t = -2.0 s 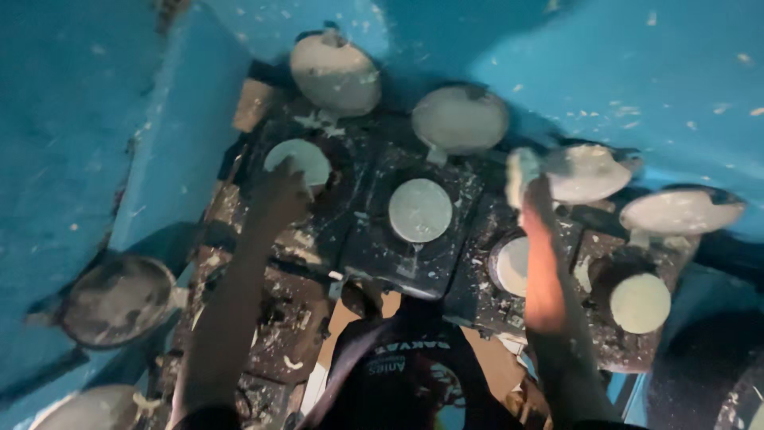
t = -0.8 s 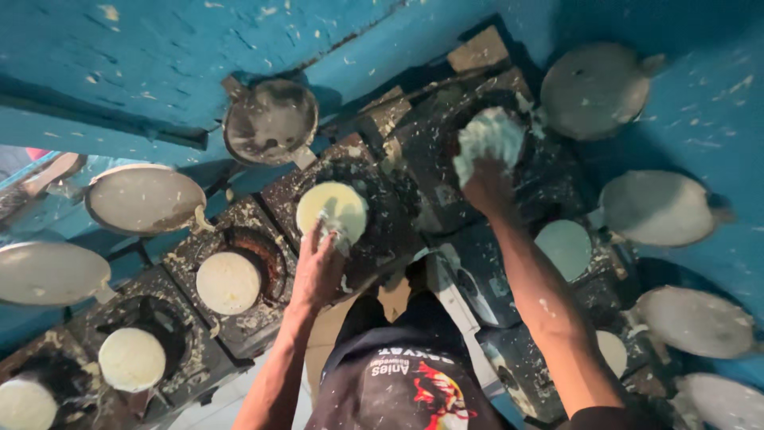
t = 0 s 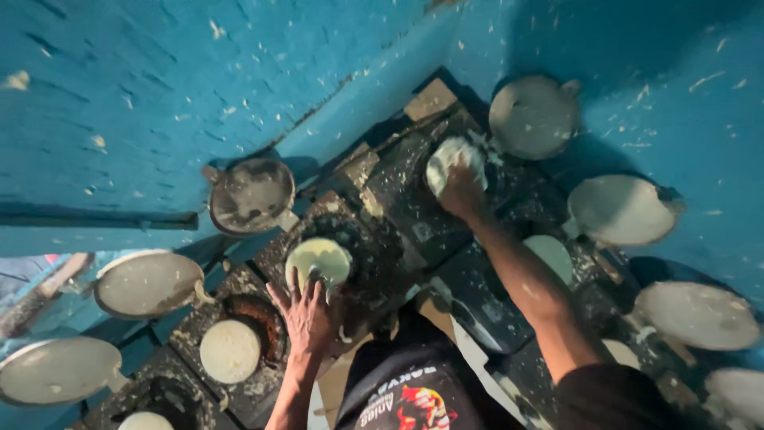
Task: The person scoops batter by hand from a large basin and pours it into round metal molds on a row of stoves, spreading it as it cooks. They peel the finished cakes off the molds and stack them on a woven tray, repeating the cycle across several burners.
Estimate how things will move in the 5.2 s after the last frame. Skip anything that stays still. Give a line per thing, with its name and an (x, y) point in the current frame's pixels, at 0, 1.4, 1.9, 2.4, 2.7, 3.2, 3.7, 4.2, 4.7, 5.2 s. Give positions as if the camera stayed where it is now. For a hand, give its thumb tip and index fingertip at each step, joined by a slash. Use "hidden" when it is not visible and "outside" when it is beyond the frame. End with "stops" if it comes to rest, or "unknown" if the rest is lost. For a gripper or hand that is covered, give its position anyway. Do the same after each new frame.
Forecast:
stack of thin round cakes: (319, 263) (219, 280) (228, 342) (227, 347) (227, 344) (227, 343) (225, 347) (228, 356) stops
lump of sticky dough: (455, 164) (406, 250) (311, 277) (291, 305) (312, 270) (313, 252) (365, 240) outside outside outside
left hand: (335, 294)/(320, 277) (221, 311)/(208, 294) (248, 381)/(237, 362) (258, 380)/(234, 355) (249, 378)/(226, 353) (256, 381)/(236, 357) (258, 385)/(231, 359) outside/(405, 424) (506, 429)/(513, 399) (507, 420)/(523, 397)
right hand: (442, 168)/(447, 154) (418, 243)/(407, 230) (298, 296)/(292, 274) (266, 321)/(264, 288) (292, 271)/(297, 244) (306, 263)/(303, 244) (361, 247)/(347, 244) outside outside outside

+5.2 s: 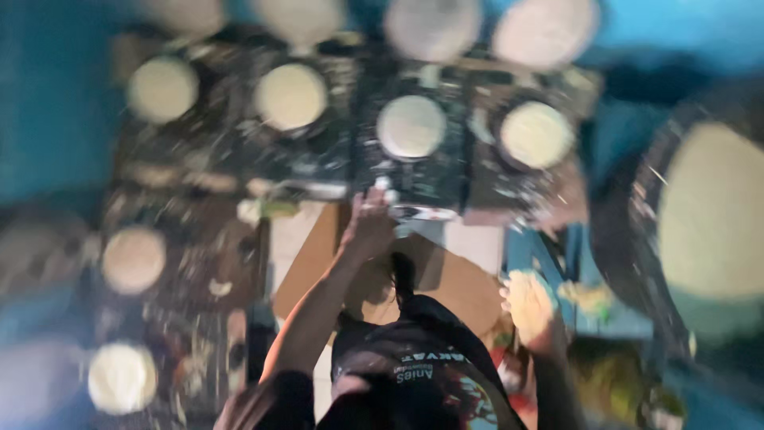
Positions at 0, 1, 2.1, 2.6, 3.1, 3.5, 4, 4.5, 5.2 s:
stack of thin round cakes: (122, 379) (105, 375) outside outside outside outside outside outside outside
lump of sticky dough: (529, 301) (264, 302) (109, 378) (110, 386) (80, 314) (58, 336) (155, 363) outside outside
left hand: (394, 227)/(390, 201) (134, 381)/(124, 374) outside outside outside outside outside outside outside
right hand: (537, 284)/(518, 278) (249, 270)/(243, 286) (123, 396)/(96, 386) (115, 399)/(92, 387) (62, 322)/(60, 301) (26, 319)/(34, 347) (126, 341)/(120, 365) outside outside

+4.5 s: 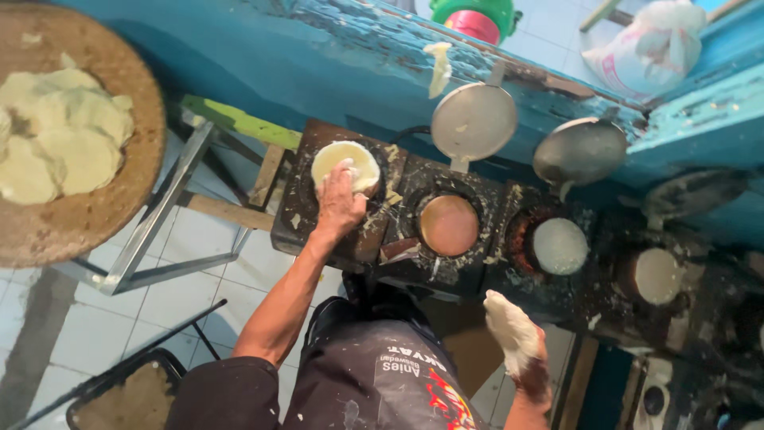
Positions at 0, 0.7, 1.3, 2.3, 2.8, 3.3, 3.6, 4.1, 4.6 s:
stack of thin round cakes: (345, 168) (262, 145) outside outside outside stops
lump of sticky dough: (510, 327) (447, 272) (358, 252) (358, 266) (416, 282) (446, 228) (450, 225) (439, 228) (553, 229)
left hand: (365, 199)/(355, 172) (245, 145)/(254, 144) outside outside outside (308, 260)/(319, 240) (364, 267)/(373, 262) (410, 286)/(415, 286) (403, 290)/(407, 286)
right hand: (519, 316)/(500, 302) (470, 243)/(444, 225) (360, 219)/(346, 211) (369, 232)/(355, 224) (453, 280)/(430, 263) (432, 225)/(434, 214) (434, 230)/(435, 217) (452, 227)/(440, 215) (543, 227)/(549, 224)

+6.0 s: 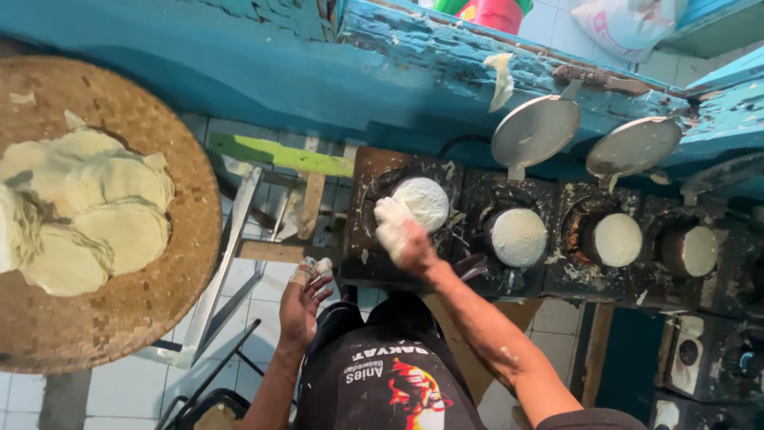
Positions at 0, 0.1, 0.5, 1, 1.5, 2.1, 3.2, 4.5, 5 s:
lump of sticky dough: (395, 222) (424, 191) (420, 216) (608, 344) outside outside hidden hidden hidden
left hand: (299, 276)/(311, 264) (303, 281)/(313, 271) (313, 304)/(319, 290) (420, 347)/(417, 329) outside outside outside outside outside
right hand: (391, 214)/(396, 186) (411, 198)/(409, 178) (421, 213)/(406, 201) (648, 321)/(611, 311) outside outside outside outside outside

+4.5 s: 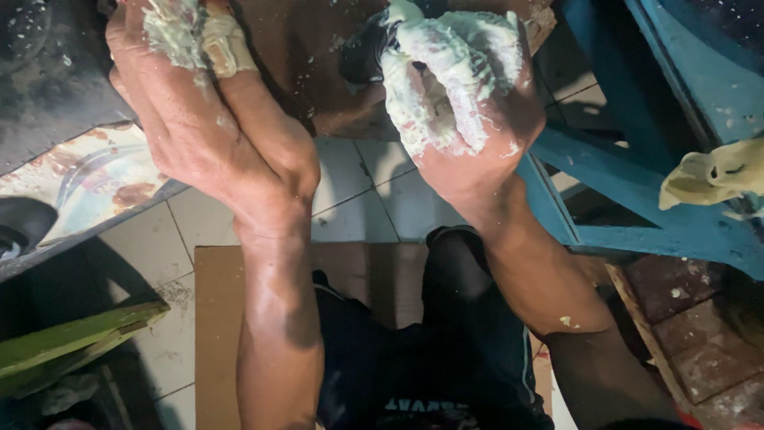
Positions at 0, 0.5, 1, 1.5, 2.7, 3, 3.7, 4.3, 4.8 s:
left hand: (230, 61)/outside (231, 57)/(167, 2) (227, 73)/(158, 7) (226, 66)/(150, 12) (259, 152)/(245, 105) outside outside outside outside

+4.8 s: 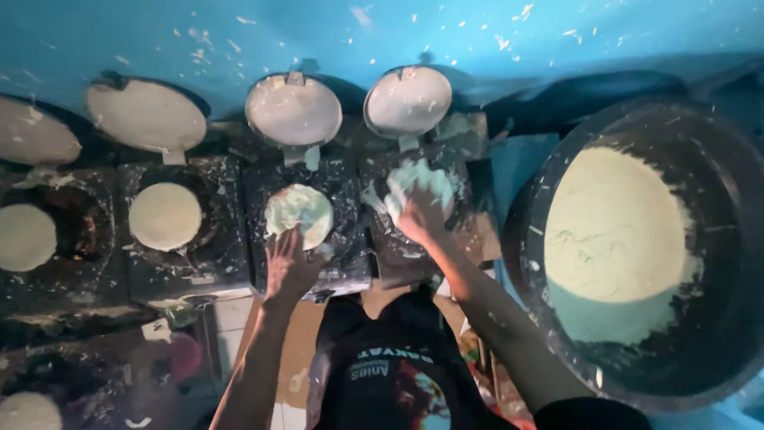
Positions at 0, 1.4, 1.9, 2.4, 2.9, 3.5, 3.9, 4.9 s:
stack of thin round cakes: (298, 215) (297, 216) (297, 214) (298, 214) (250, 257) (168, 211) stops
lump of sticky dough: (418, 189) (476, 206) (374, 233) (402, 260) (413, 246) (306, 219) (317, 208) (351, 194)
left hand: (320, 254)/(297, 222) (312, 250)/(300, 226) (311, 239)/(302, 218) (334, 237)/(310, 212) (227, 277)/(239, 262) (182, 244)/(175, 230) (180, 251)/(178, 230) (205, 236)/(182, 219)
right hand: (402, 211)/(393, 199) (459, 195)/(461, 187) (366, 233)/(353, 232) (411, 231)/(384, 242) (419, 219)/(390, 226) (301, 246)/(304, 230) (321, 226)/(323, 210) (345, 202)/(347, 186)

